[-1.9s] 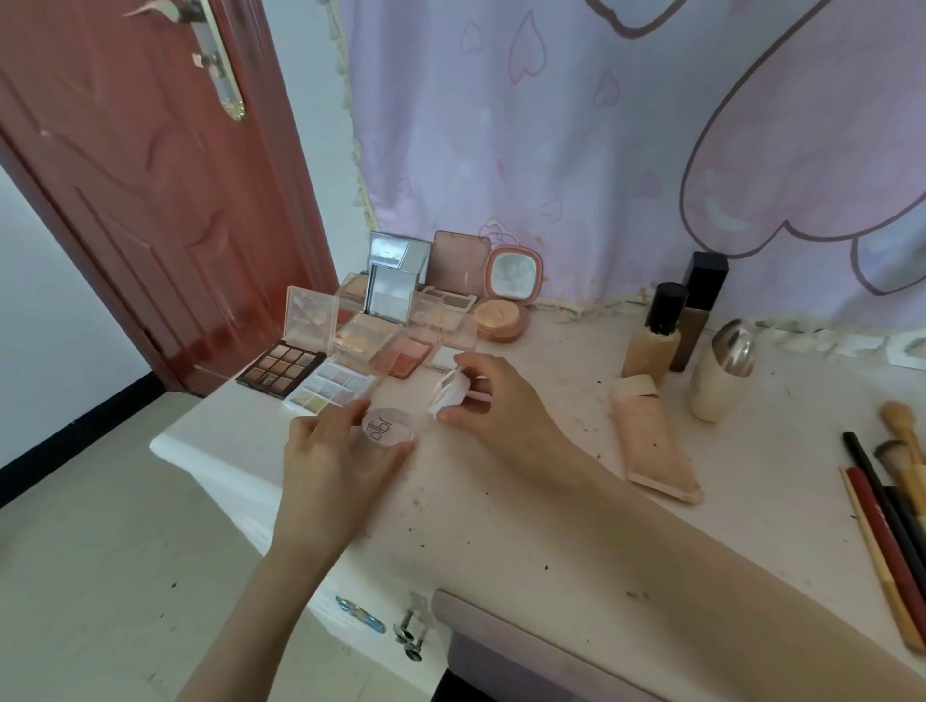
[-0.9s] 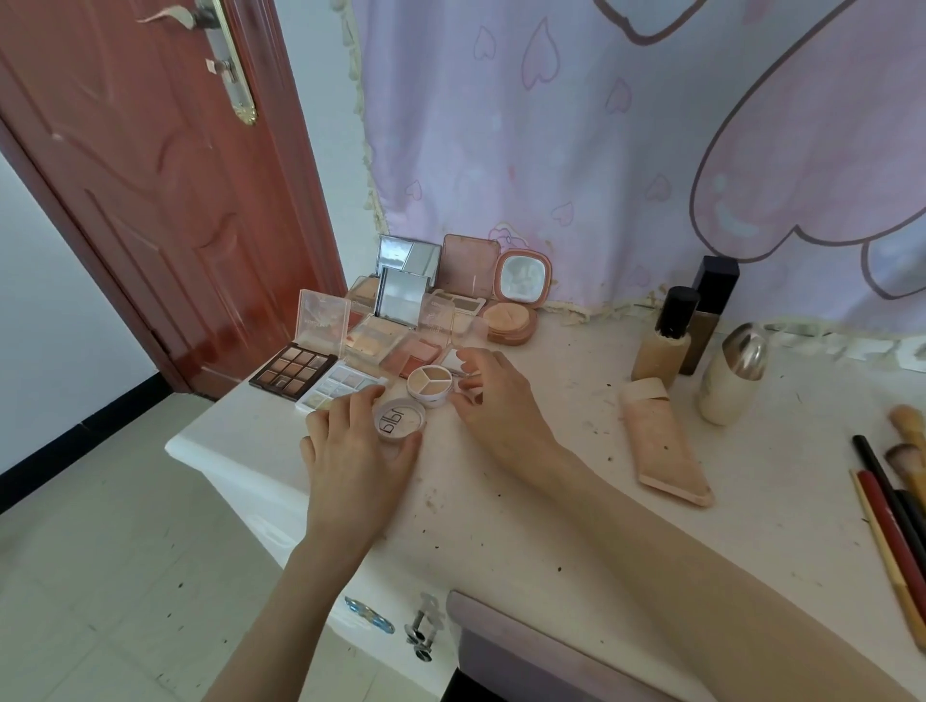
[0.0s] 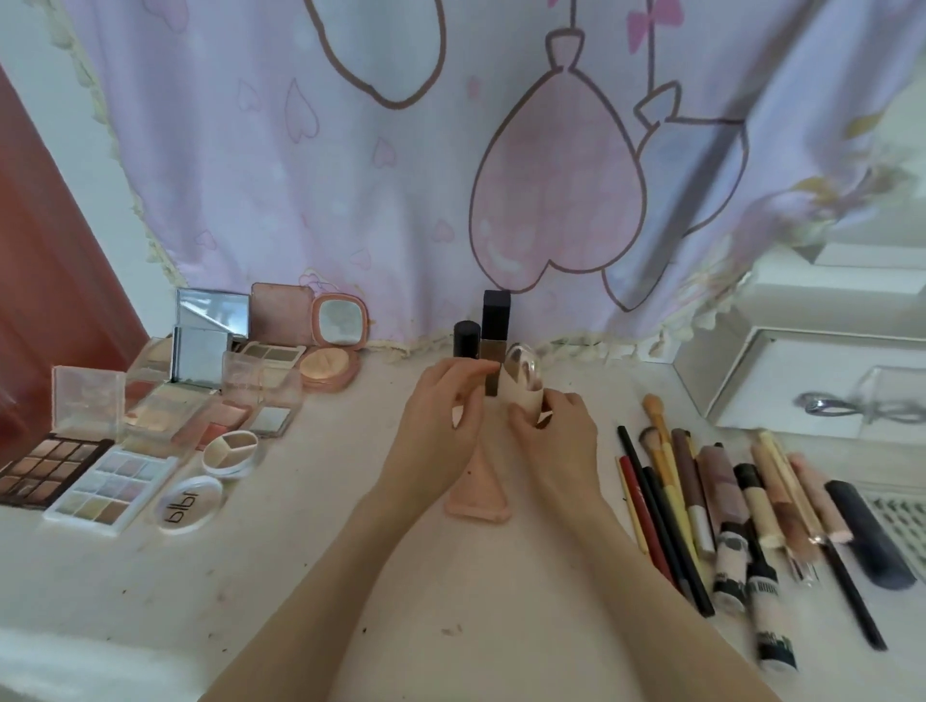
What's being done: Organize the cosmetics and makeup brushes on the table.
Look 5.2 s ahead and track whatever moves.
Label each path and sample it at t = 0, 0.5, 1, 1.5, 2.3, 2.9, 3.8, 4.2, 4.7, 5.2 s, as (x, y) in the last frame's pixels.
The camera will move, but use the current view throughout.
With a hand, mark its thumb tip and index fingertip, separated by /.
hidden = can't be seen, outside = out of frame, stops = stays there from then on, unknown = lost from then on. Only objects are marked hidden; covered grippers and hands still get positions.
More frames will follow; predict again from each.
cream egg-shaped bottle: (519, 388) (564, 384) (536, 406) (534, 417) (524, 407) (520, 410) (423, 381) (399, 368) (442, 361) (435, 348)
shiny rose-gold cap: (522, 365) (527, 368) (502, 393) (496, 408) (481, 397) (471, 395) (326, 387) (336, 389) (373, 383) (386, 376)
left hand: (475, 386)/(498, 364) (500, 385)/(511, 336) (508, 396)/(503, 384) (515, 409)/(517, 394) (489, 379)/(486, 348) (479, 383)/(485, 373) (321, 365)/(322, 362) (330, 371)/(334, 367) (374, 369)/(367, 359) (386, 369)/(379, 358)
right hand: (512, 404)/(522, 404) (571, 353)/(552, 367) (537, 373)/(510, 405) (531, 381)/(518, 410) (538, 374)/(521, 400) (528, 376)/(513, 392) (404, 392)/(433, 373) (387, 377)/(416, 357) (428, 367)/(456, 353) (424, 352)/(449, 337)

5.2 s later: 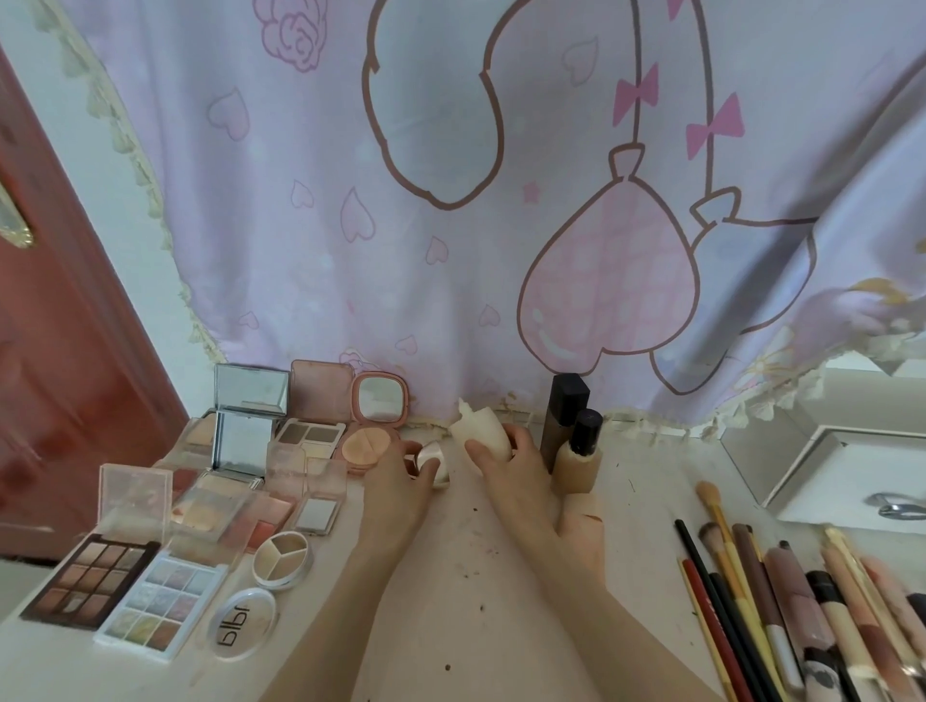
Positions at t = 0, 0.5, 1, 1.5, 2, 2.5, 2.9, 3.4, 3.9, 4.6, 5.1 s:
cream egg-shaped bottle: (480, 434) (473, 431) (460, 426) (456, 420) (457, 429) stops
shiny rose-gold cap: (430, 463) (436, 455) (436, 440) stops
beige foundation bottle with round black cap: (579, 457) (579, 457) (579, 457) (579, 457) (579, 457) (593, 464) (603, 457) (607, 510) (550, 514) (580, 553) (561, 535)
left hand: (430, 455)/(421, 441) (437, 461)/(439, 451) (417, 470)/(431, 429) (417, 476)/(427, 422) (433, 492)/(430, 444) (488, 494)/(494, 460) (488, 499)/(492, 460) (536, 416)/(543, 391) (482, 371)/(467, 449) (505, 459)/(531, 464) (515, 429)/(518, 446)
right hand: (469, 439)/(493, 419) (457, 441)/(485, 434) (459, 445)/(461, 435) (448, 436)/(463, 424) (478, 471)/(483, 448) (550, 471)/(601, 454) (563, 463)/(593, 455) (579, 511)/(549, 507) (506, 525)/(509, 478) (549, 517)/(514, 524) (533, 537)/(502, 495)

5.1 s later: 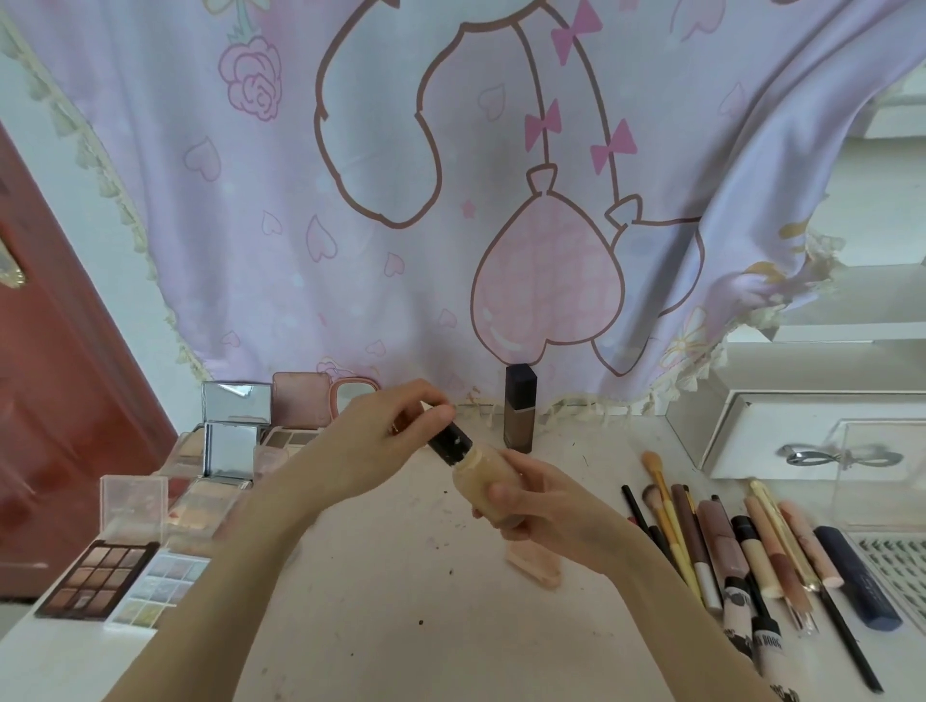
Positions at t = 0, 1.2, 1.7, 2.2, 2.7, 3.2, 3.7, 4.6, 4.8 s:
beige foundation bottle with round black cap: (479, 472) (475, 449) (474, 453) (480, 439) (468, 413) (464, 407) stops
brown square pump bottle: (519, 418) (519, 418) (519, 418) (519, 418) (519, 418) (519, 418) (519, 418) (532, 398) (534, 396)
square black cap: (521, 385) (521, 385) (521, 385) (521, 385) (521, 385) (521, 385) (521, 385) (536, 373) (538, 352)
left hand: (456, 404)/(459, 418) (457, 375)/(475, 365) (458, 378)/(479, 366) (439, 363)/(448, 345) (425, 486)/(415, 451) (423, 487)/(415, 449) (424, 487)/(414, 448) (424, 487)/(414, 449) (410, 476)/(415, 456)
right hand: (479, 495)/(458, 467) (472, 483)/(462, 445) (472, 488)/(462, 443) (464, 476)/(467, 442) (455, 437)/(470, 405) (453, 423)/(470, 400) (452, 440)/(468, 421) (509, 412)/(526, 406) (508, 402)/(522, 398)

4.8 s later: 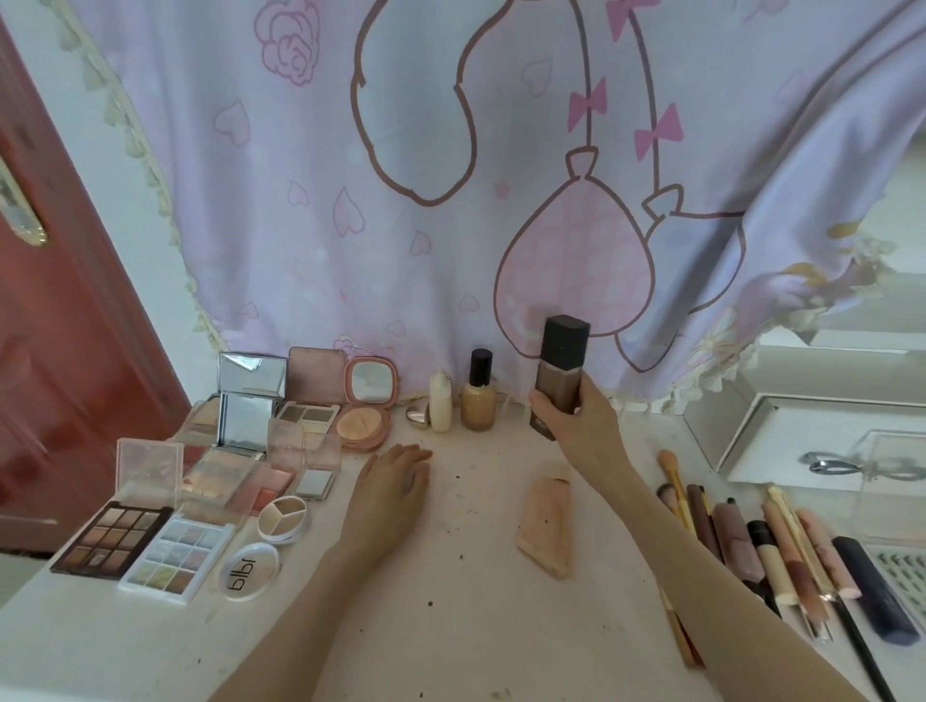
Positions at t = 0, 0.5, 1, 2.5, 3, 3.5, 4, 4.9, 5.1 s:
brown square pump bottle: (557, 386) (518, 468) (497, 455) (584, 422) (573, 404) (565, 408) (561, 400) stops
square black cap: (564, 342) (458, 441) (442, 404) (513, 429) (524, 425) (532, 427) (532, 418) stops
left hand: (423, 458)/(429, 440) (467, 392)/(459, 413) (444, 353)/(448, 385) (517, 428)/(497, 421) (536, 430)/(512, 425) (537, 434)/(528, 410) (517, 436)/(522, 408) (524, 492)/(542, 465) (522, 496)/(533, 457)
right hand: (528, 391)/(544, 388) (509, 462)/(484, 503) (480, 456)/(464, 476) (558, 404)/(564, 395) (553, 397)/(561, 378) (546, 419)/(552, 410) (563, 419)/(558, 404) (558, 483)/(568, 485) (546, 492)/(563, 465)

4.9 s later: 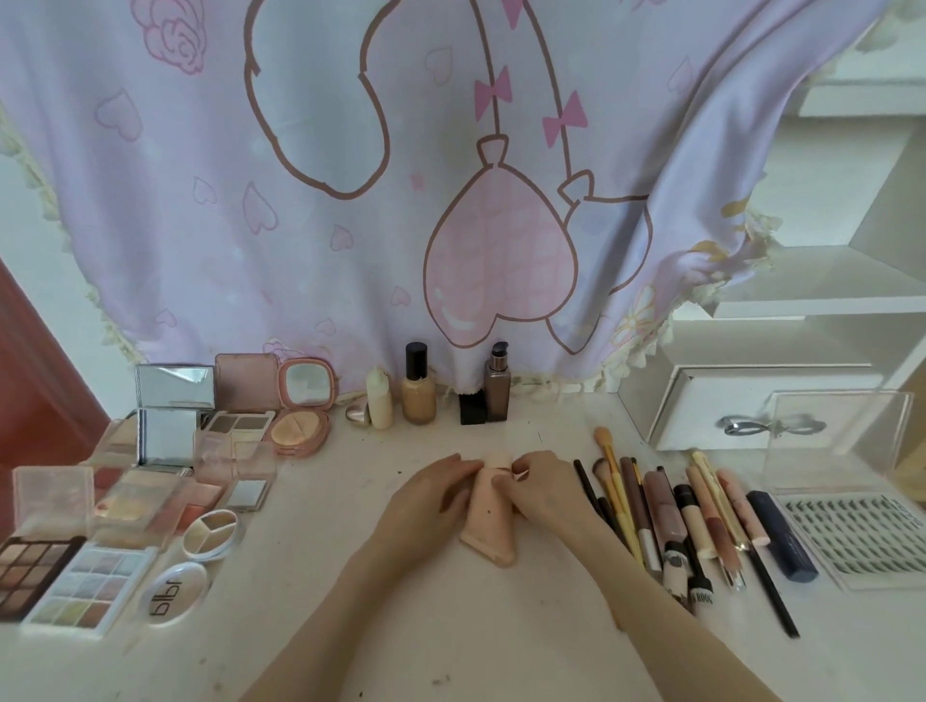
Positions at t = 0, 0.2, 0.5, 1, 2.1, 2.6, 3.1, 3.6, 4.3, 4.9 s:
peach cosmetic tube: (489, 514) (493, 511) (474, 492) (462, 501) (458, 488) (462, 482) (428, 454) (419, 448) (410, 443) (426, 446)
small peach tube cap: (493, 460) (488, 459) (460, 442) (429, 457) (423, 461) (414, 457) (356, 448) (370, 443) (363, 441) (362, 441)
left hand: (465, 481)/(482, 453) (463, 486)/(473, 447) (434, 448)/(448, 425) (421, 455)/(440, 432) (423, 464)/(435, 435) (414, 454)/(422, 435) (355, 461)/(343, 434) (361, 451)/(368, 432) (344, 458)/(355, 427) (443, 462)/(456, 447)
right hand: (498, 469)/(510, 470) (486, 480)/(504, 452) (465, 472)/(480, 434) (453, 475)/(430, 478) (443, 498)/(442, 467) (442, 500)/(453, 449) (415, 466)/(419, 428) (417, 456)/(419, 432) (417, 453)/(412, 433) (540, 442)/(531, 422)

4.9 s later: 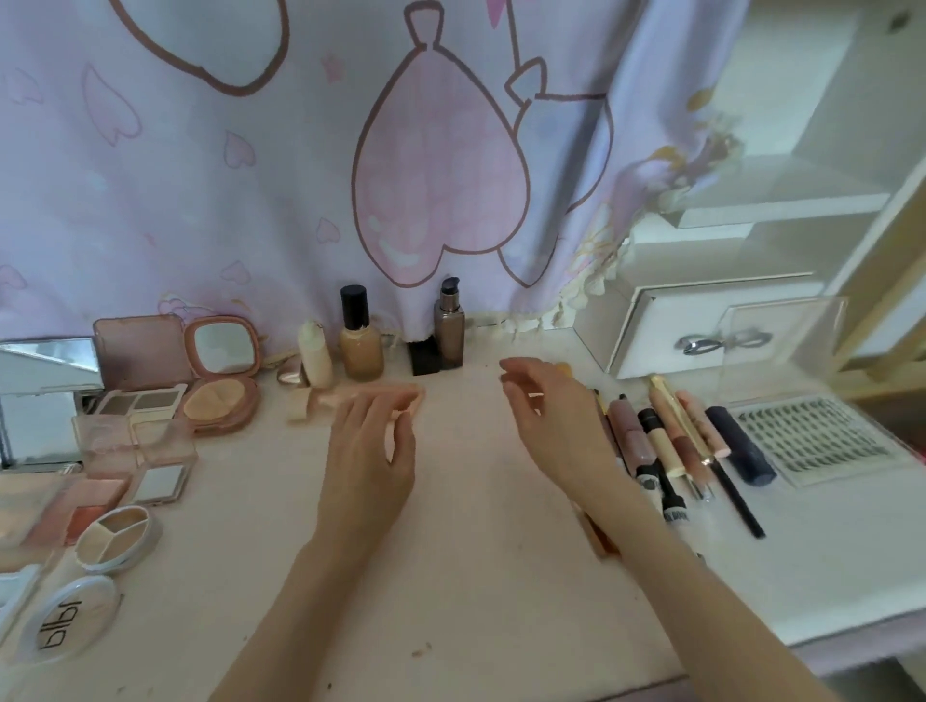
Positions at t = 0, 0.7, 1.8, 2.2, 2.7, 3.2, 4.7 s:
pair of yellow fluffy makeup brushes: (587, 421) (582, 411) (531, 408) (486, 438) (449, 469) (447, 470) (346, 386)
thin black makeup brush: hidden (663, 468) (645, 452) (612, 411) (557, 429) (541, 429) (494, 429)
thin yellow makeup brush: (590, 534) (590, 534) (590, 534) (590, 534) (590, 534) (572, 504) (484, 371)
left hand: (402, 415)/(415, 396) (587, 410)/(556, 418) (508, 375)/(518, 391) (477, 391)/(485, 406) (443, 412)/(463, 432) (439, 420)/(459, 436) (354, 366)/(370, 360)
right hand: (509, 380)/(496, 360) (676, 399)/(663, 392) (600, 386)/(613, 389) (597, 361)/(622, 376) (545, 446)/(569, 455) (559, 450)/(559, 452) (454, 363)/(466, 397)

